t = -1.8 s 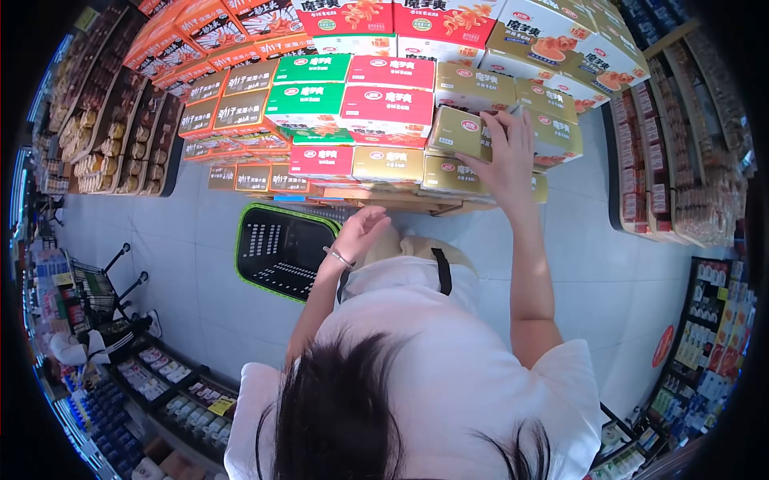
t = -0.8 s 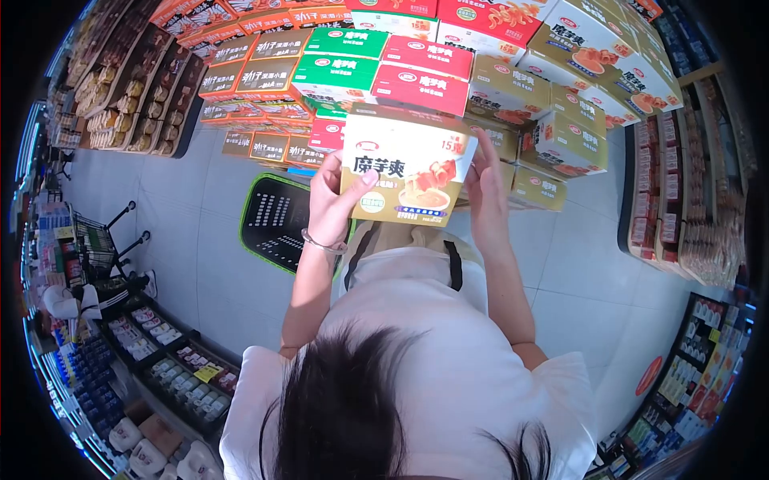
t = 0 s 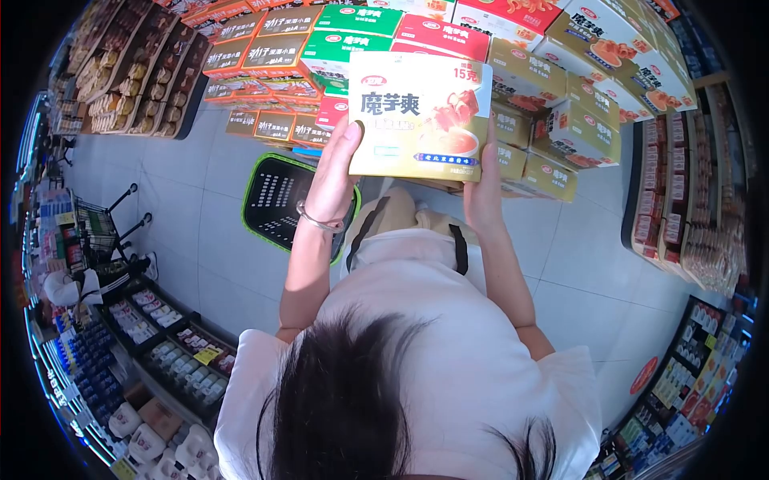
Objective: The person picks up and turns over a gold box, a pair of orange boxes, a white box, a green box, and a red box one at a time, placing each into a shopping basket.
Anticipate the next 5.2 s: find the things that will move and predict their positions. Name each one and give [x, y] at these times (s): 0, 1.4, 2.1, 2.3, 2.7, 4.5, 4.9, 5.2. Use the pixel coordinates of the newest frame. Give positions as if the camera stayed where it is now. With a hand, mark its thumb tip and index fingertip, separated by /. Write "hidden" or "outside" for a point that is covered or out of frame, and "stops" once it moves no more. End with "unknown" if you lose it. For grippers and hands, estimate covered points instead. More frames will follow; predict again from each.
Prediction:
gold and white snack box: [418, 116] [418, 146] [423, 150] [423, 152] hidden [420, 151] stops
left hand: [351, 124]/[370, 110] [359, 165]/[373, 136] [364, 177]/[372, 138] [366, 178]/[374, 139] unknown

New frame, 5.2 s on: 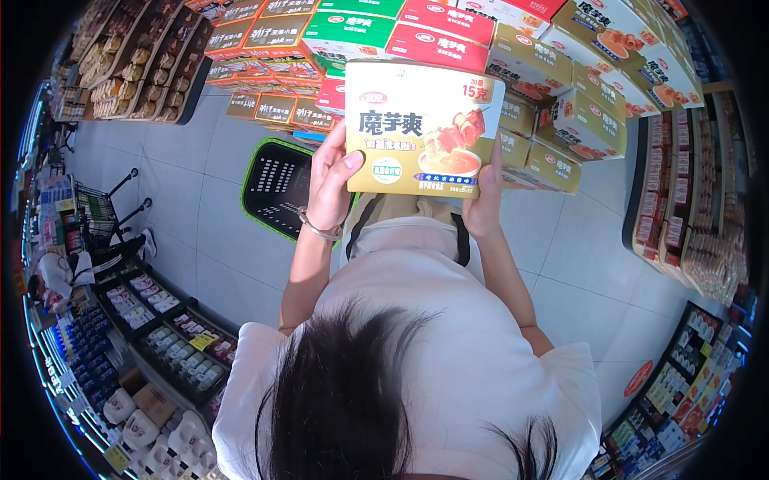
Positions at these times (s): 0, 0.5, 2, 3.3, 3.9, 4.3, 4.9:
gold and white snack box: [422, 130] [422, 126] [422, 118] [234, 199] [287, 197] [315, 201] [327, 193]
left hand: [359, 156]/[366, 113] [361, 155]/[366, 112] [382, 180]/[374, 103] [249, 229]/[255, 213] [297, 205]/[296, 215] [325, 201]/[320, 217] [338, 201]/[332, 210]
right hand: [493, 165]/[486, 125] [492, 160]/[488, 119] [478, 131]/[443, 115] [269, 201]/[275, 165] [306, 185]/[312, 181] [334, 192]/[336, 188] [341, 183]/[343, 184]

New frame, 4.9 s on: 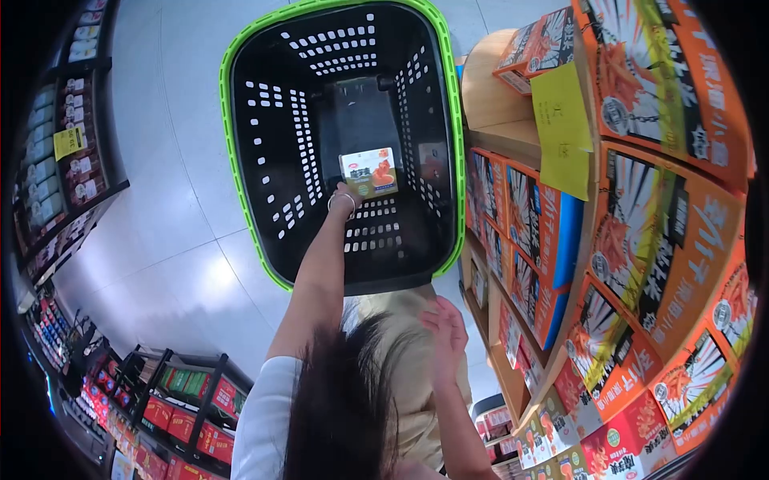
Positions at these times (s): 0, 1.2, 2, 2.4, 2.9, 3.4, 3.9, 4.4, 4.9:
gold and white snack box: [369, 173] [393, 276] stops
red and white snack box: [627, 442] [627, 442] [631, 440] [633, 418] [634, 436] hidden hidden hidden hidden
left hand: [366, 197]/[343, 187] outside outside/[665, 461] [640, 478]/[654, 454] unknown
right hand: [448, 315]/[442, 301] outside unknown

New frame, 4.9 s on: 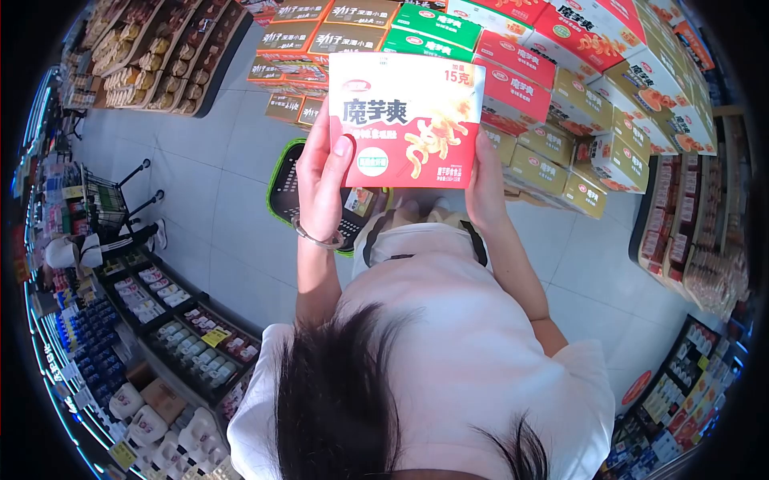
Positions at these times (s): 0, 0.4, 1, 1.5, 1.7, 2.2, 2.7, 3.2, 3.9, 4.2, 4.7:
red and white snack box: [405, 121] [403, 124] [400, 130] [397, 129] [400, 129] [405, 128] [403, 128] [385, 125] [400, 134] [404, 140] [410, 143]
left hand: [344, 140]/[329, 99] [351, 151]/[332, 106] [337, 148]/[335, 112] [346, 121]/[354, 110] [339, 118]/[363, 114] [334, 114]/[369, 113] [338, 114]/[368, 107] [314, 118]/[347, 119] [322, 120]/[326, 100] [326, 119]/[332, 108] [323, 120]/[347, 113]
right hand: [481, 131]/[456, 113] [474, 130]/[446, 119] [468, 139]/[460, 113] [454, 147]/[463, 105] [453, 151]/[462, 105] [452, 150]/[459, 105] [443, 154]/[449, 98] [438, 142]/[450, 92] [463, 120]/[421, 129] [469, 124]/[428, 131] [461, 132]/[430, 154]

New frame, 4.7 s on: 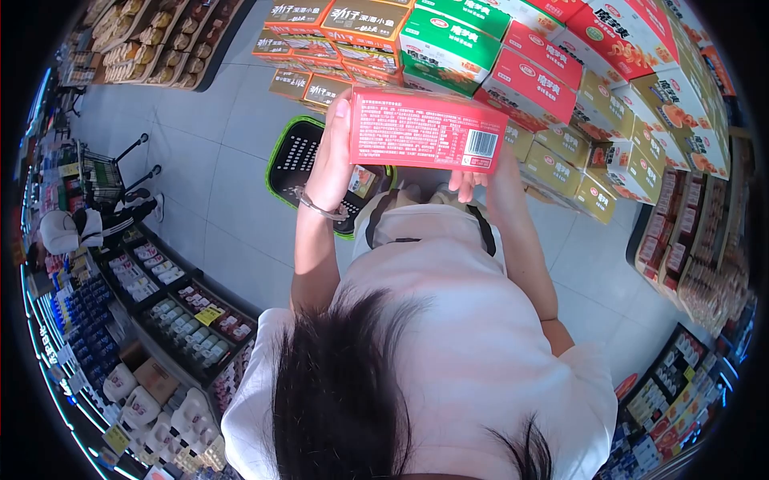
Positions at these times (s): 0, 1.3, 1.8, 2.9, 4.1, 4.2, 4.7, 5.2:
red and white snack box: [428, 131] [401, 151] [348, 172] [344, 189] [345, 172] stops
left hand: [340, 102]/[364, 95] [311, 136]/[335, 125] [260, 169]/[283, 147] [336, 185]/[315, 192] [342, 172]/[344, 185] [348, 178]/[347, 188] [364, 202]/[363, 198] [361, 178]/[358, 164]
right hand: [490, 128]/[453, 147] [440, 148]/[417, 165] [370, 160]/[362, 156] [401, 225]/[405, 221] [417, 191]/[417, 194] [415, 192]/[415, 196] [410, 203]/[411, 205] [434, 177]/[428, 181]

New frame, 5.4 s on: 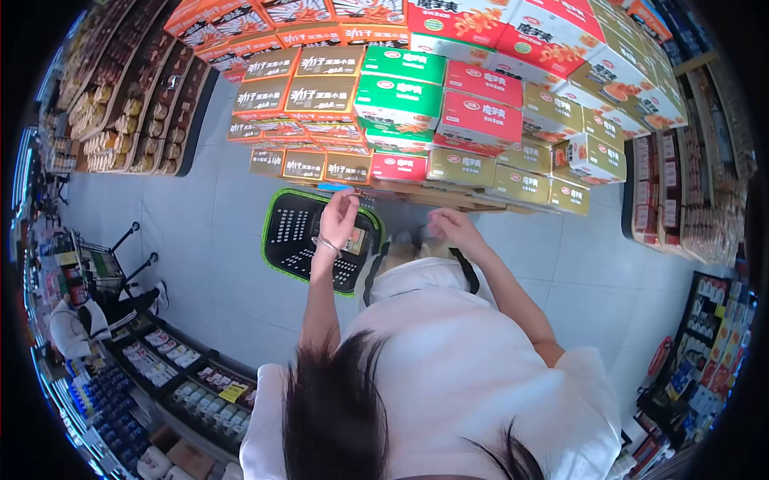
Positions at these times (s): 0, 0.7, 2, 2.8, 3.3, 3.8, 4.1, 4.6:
green and white snack box: [398, 104] [398, 104] [401, 109] [414, 211] [431, 179] [414, 181] [414, 183] [427, 189]
left hand: [358, 203]/[356, 194] [410, 120]/[410, 79] [402, 124]/[408, 82] [396, 207]/[385, 165] [379, 178]/[388, 162] [358, 185]/[370, 168] [357, 191]/[369, 172] [376, 195]/[388, 179]
right hand: [436, 218]/[429, 218] [460, 198]/[454, 188] [449, 232]/[441, 222] [445, 247]/[454, 198] [471, 202]/[461, 187] [483, 188]/[452, 182] [486, 187]/[456, 179] [500, 195]/[468, 188]

